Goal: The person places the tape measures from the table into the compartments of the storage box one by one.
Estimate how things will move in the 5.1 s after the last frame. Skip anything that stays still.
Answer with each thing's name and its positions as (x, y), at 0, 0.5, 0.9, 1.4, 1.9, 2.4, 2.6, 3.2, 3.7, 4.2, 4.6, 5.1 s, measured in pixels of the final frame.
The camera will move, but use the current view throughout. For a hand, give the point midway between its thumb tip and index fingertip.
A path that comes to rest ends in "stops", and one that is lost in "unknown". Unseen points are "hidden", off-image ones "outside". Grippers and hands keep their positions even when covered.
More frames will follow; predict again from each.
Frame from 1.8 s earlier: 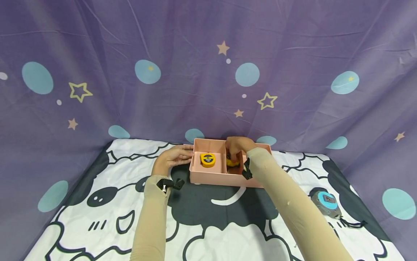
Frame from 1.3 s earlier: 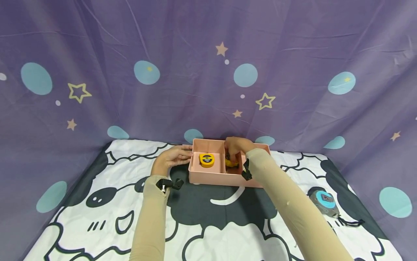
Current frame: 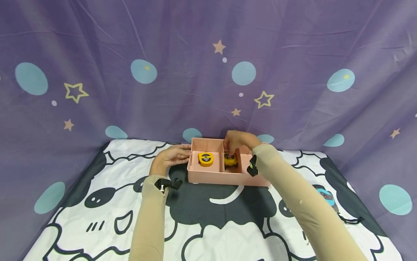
gray and blue tape measure: (326, 197) (326, 197) (326, 197) (326, 197) (326, 197) (326, 197) (326, 197) (325, 198) (324, 198) (325, 197) (322, 191) (318, 181)
right hand: (224, 153) (225, 149) (233, 144) (255, 146) (277, 159) (296, 177) (303, 184) (312, 195) (313, 198) (314, 197) (311, 194) (306, 184)

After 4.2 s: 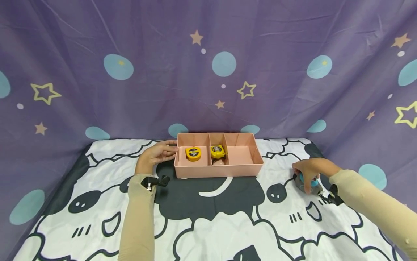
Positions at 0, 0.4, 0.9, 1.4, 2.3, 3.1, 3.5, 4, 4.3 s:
gray and blue tape measure: (308, 183) (306, 178) (301, 169) (294, 159) (283, 146) (271, 133) (265, 125) (259, 115) hidden
right hand: (298, 184) (296, 181) (290, 172) (284, 161) (274, 150) (263, 136) (257, 126) (251, 116) unknown

